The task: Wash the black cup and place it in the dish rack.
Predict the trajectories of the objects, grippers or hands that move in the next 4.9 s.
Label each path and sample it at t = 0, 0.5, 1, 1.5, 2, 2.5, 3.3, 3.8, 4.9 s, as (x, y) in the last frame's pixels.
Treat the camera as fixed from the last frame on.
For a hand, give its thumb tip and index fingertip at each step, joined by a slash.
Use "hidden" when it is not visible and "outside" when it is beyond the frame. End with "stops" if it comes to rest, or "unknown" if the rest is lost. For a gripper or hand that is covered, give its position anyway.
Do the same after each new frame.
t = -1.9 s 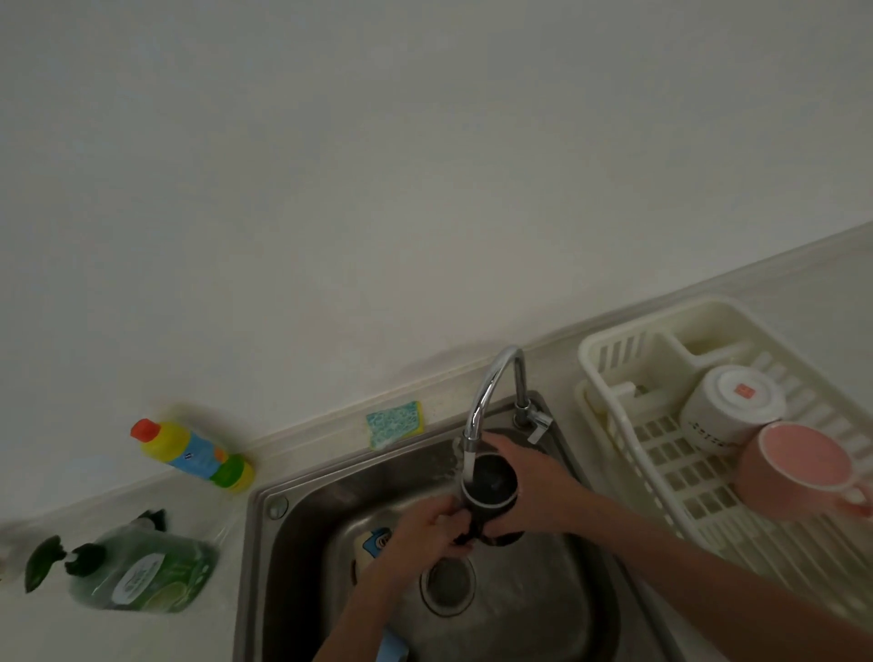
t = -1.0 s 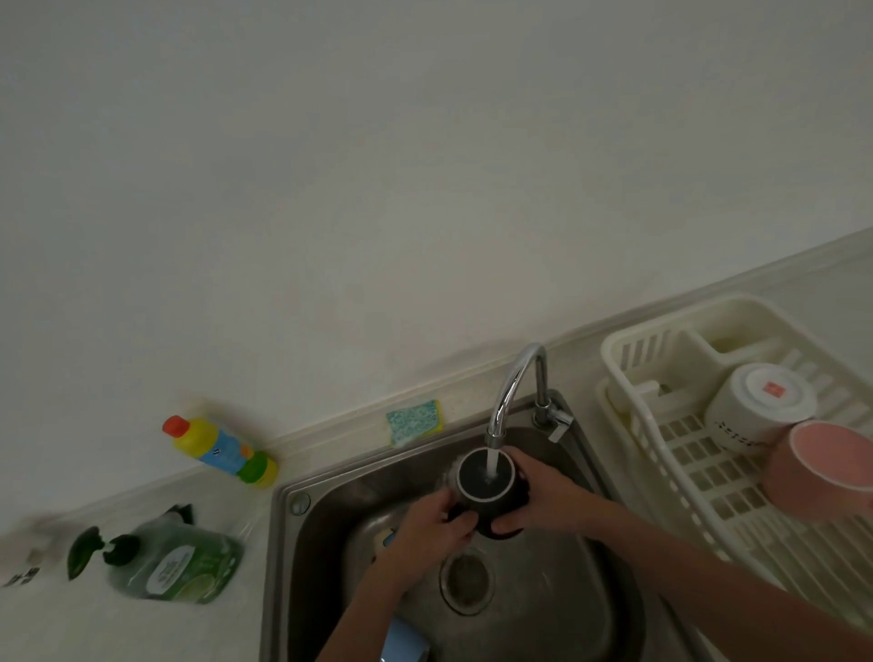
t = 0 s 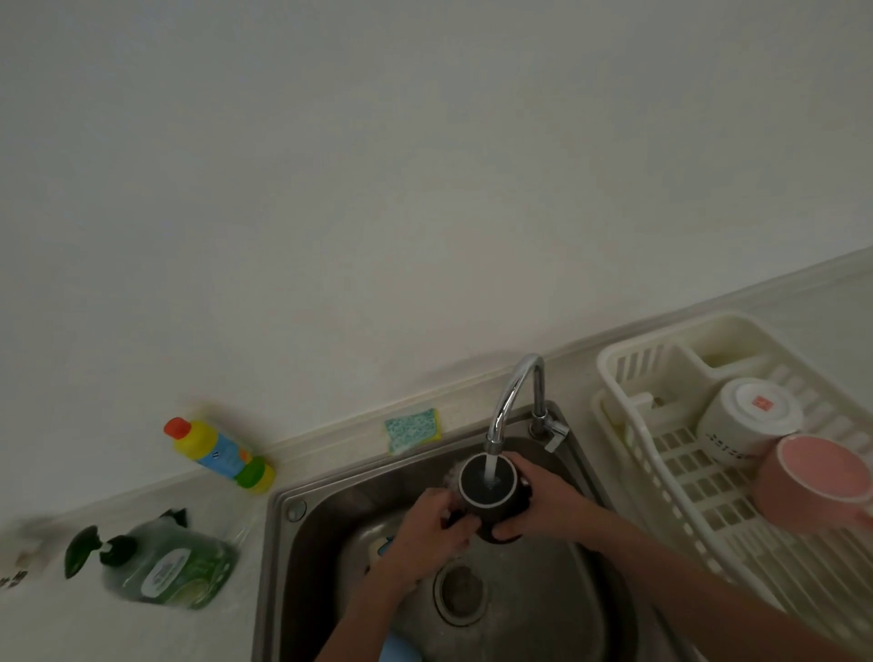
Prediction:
black cup: (492, 496) (506, 520) (490, 489) (507, 525) (482, 488) (517, 525) (497, 488) (482, 527) (501, 525)
left hand: (472, 519)/(473, 516) (484, 542)/(478, 535) (471, 510)/(471, 508) (482, 539)/(479, 540) (463, 510)/(462, 512) (495, 546)/(498, 539) (472, 511)/(473, 513) (455, 548)/(455, 546) (477, 539)/(477, 540)
right hand: (498, 540)/(486, 464) (514, 565)/(505, 483) (497, 532)/(485, 458) (517, 566)/(505, 488) (494, 530)/(479, 463) (532, 566)/(512, 486) (506, 531)/(489, 456) (495, 568)/(480, 496) (519, 565)/(494, 490)

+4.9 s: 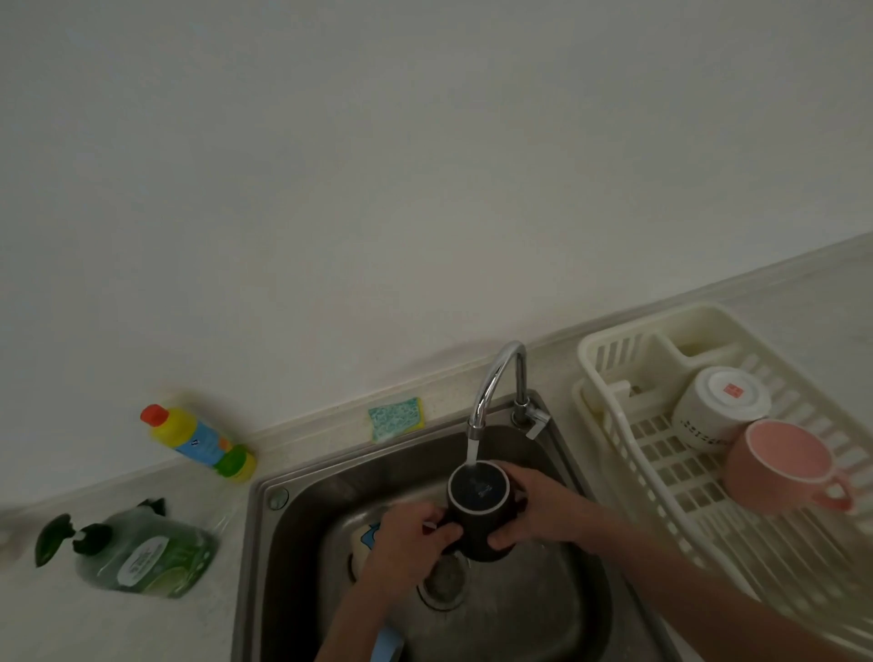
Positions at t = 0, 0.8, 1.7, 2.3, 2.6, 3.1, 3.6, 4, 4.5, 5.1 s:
black cup: (482, 509) (482, 464) (458, 486) (488, 503) (463, 498) (488, 486) (479, 493) (481, 494) (486, 489) (491, 500)
left hand: (458, 523)/(458, 524) (459, 480)/(451, 481) (441, 508)/(439, 505) (467, 524)/(466, 521) (438, 520)/(446, 517) (466, 500)/(471, 500) (457, 508)/(463, 515) (460, 508)/(464, 507) (462, 501)/(469, 507) (470, 517)/(474, 524)
right hand: (499, 547)/(475, 476) (492, 504)/(474, 437) (477, 521)/(454, 460) (503, 539)/(478, 469) (479, 535)/(455, 469) (500, 510)/(484, 454) (520, 470)/(508, 437) (519, 463)/(514, 417) (517, 475)/(507, 435) (502, 539)/(494, 470)

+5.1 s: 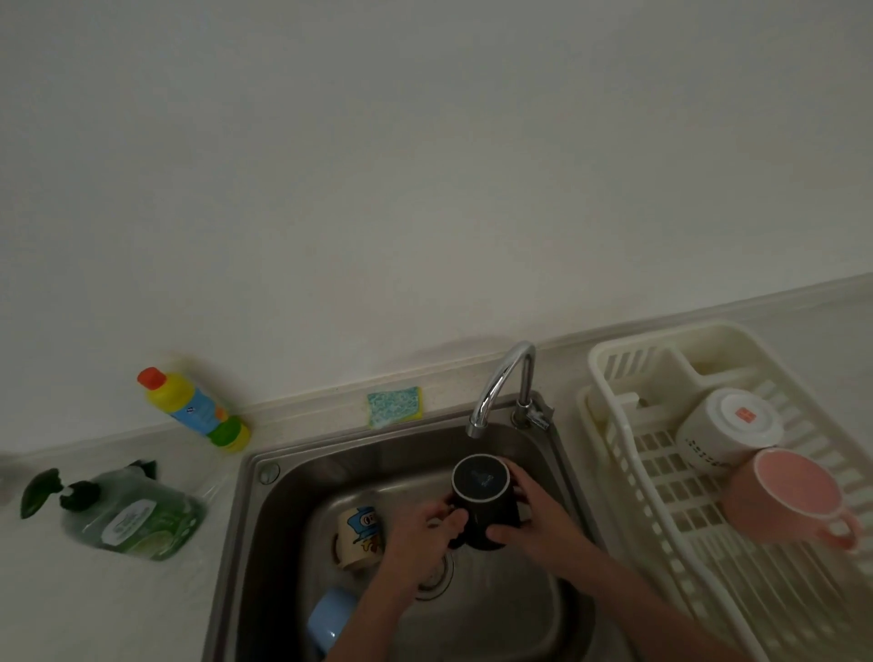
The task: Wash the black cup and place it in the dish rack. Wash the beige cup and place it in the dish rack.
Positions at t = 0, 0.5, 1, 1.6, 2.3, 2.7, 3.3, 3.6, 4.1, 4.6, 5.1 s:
black cup: (484, 501) (479, 527) (516, 533) (749, 538) (824, 580) (803, 583) (799, 567) (800, 565) (806, 565) (808, 572) (808, 572)
left hand: (461, 516)/(464, 523) (463, 521)/(467, 539) (507, 563)/(503, 512) (794, 624)/(767, 515) outside/(862, 555) outside/(854, 568) outside/(862, 541) outside/(842, 533) outside/(842, 546) (651, 568)/(621, 532) (378, 648)/(374, 619)
right hand: (491, 541)/(490, 471) (480, 564)/(483, 497) (549, 590)/(539, 497) (862, 596)/(829, 519) outside outside/(838, 524) outside/(813, 516) outside/(819, 508) outside/(827, 527) (780, 561)/(759, 508) (463, 628)/(475, 560)

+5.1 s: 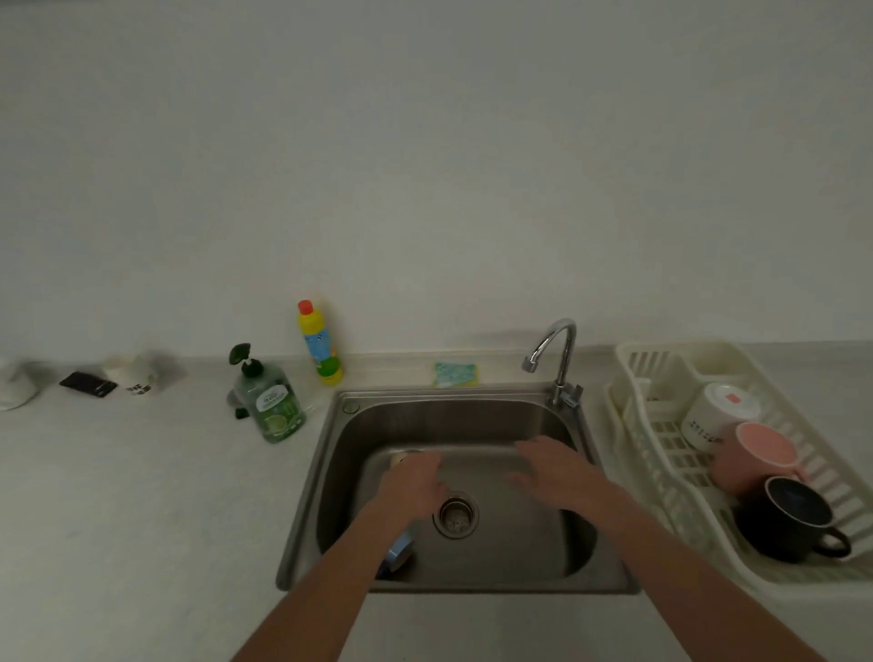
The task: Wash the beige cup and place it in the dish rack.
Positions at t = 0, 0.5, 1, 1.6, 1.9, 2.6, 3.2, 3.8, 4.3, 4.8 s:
blue-green and yellow sponge: (456, 374) (456, 374) (456, 374) (449, 381) (412, 393) (253, 398) (235, 372) (234, 373) (234, 377) (241, 383)
left hand: (447, 480)/(444, 470) (422, 467)/(417, 458) (420, 463)/(418, 467) (432, 419)/(429, 426) (410, 385)/(419, 395) (249, 397)/(250, 390) (228, 371)/(236, 363) (228, 372)/(237, 363) (227, 378)/(238, 368) (233, 387)/(237, 371)
right hand: (510, 468)/(519, 442) (466, 453)/(474, 434) (453, 408)/(462, 389) (469, 396)/(459, 386) (426, 394)/(419, 390) (271, 354)/(272, 351) (229, 347)/(232, 352) (231, 351)/(233, 352) (233, 354)/(236, 353) (239, 341)/(253, 340)

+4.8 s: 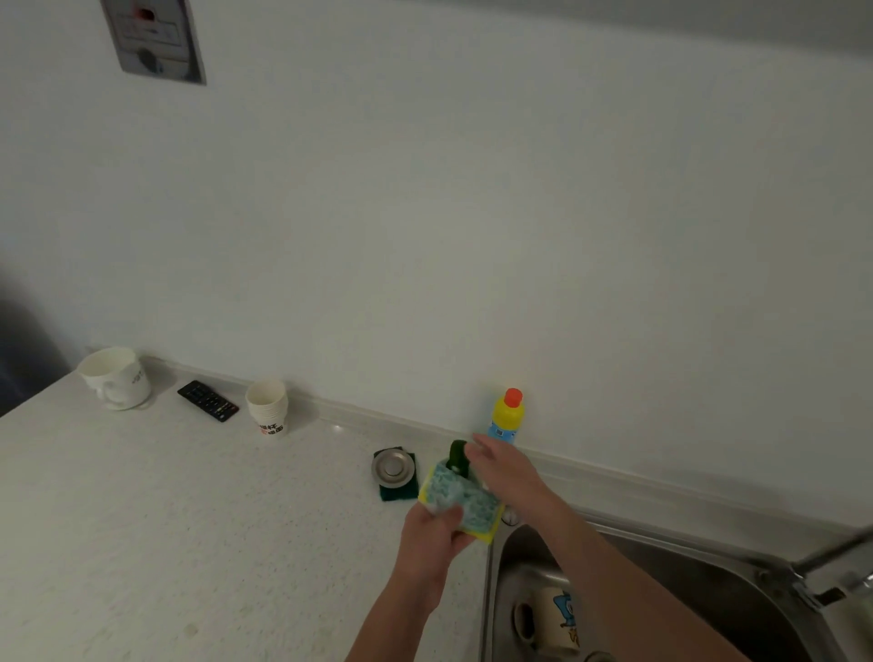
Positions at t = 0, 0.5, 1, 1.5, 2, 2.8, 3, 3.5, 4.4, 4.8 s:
beige cartoon cup: (555, 620) (555, 620) (555, 620) (555, 620) (557, 619) (575, 617) (587, 633) (653, 646) (713, 633) (707, 649)
blue-green and yellow sponge: (462, 501) (551, 592) (679, 632) outside outside (639, 649) (647, 648) (690, 658) (748, 658) outside
left hand: (460, 509)/(460, 483) (546, 591)/(550, 579) (655, 627)/(642, 630) (584, 650)/(578, 643) (551, 646)/(542, 635) (594, 639)/(566, 650) (609, 644)/(583, 659) (672, 653)/outside (724, 659)/outside outside
right hand: (466, 442)/(466, 434) (557, 581)/(549, 584) (675, 629)/(659, 622) outside outside outside/(633, 654) outside/(637, 649) outside/(662, 658) outside/(711, 639) (761, 643)/(740, 645)

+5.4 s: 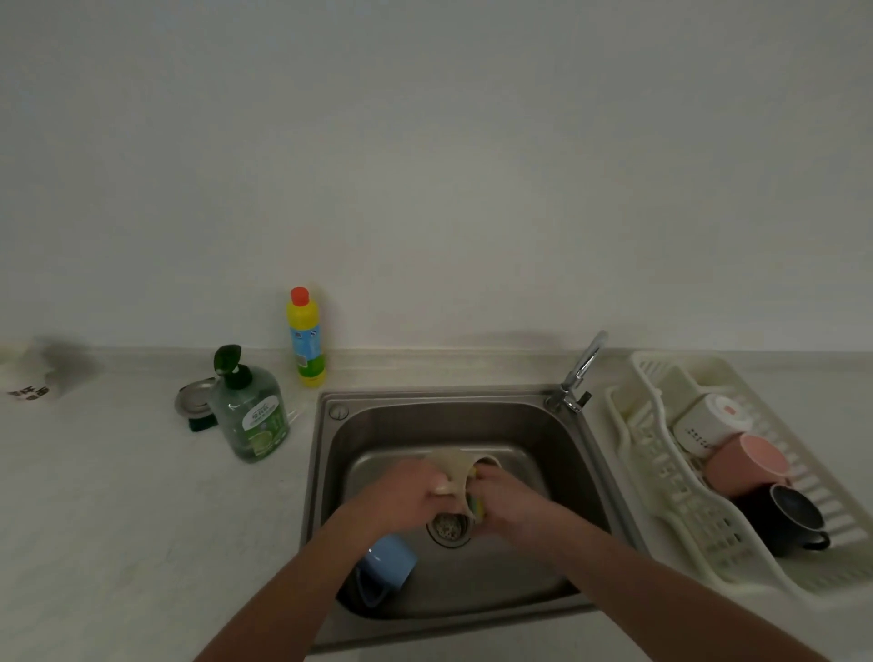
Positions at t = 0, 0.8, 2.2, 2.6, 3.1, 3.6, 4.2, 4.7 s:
beige cartoon cup: (461, 482) (502, 493) (519, 492) (530, 497) (522, 507) (513, 511) (525, 505) (518, 502)
blue-green and yellow sponge: (476, 500) hidden (542, 497) (544, 498) (540, 525) (524, 535) hidden hidden
left hand: (463, 501)/(442, 501) (506, 515)/(485, 513) (523, 514)/(501, 520) (533, 518)/(524, 532) (530, 527)/(520, 541) (521, 528)/(505, 541) (532, 528)/(510, 542) (526, 523)/(504, 534)
right hand: (454, 490)/(441, 485) (514, 521)/(491, 506) (527, 512)/(509, 502) (535, 516)/(515, 506) (550, 533)/(528, 522) (536, 537)/(522, 527) (540, 539)/(523, 525) (520, 515)/(504, 506)

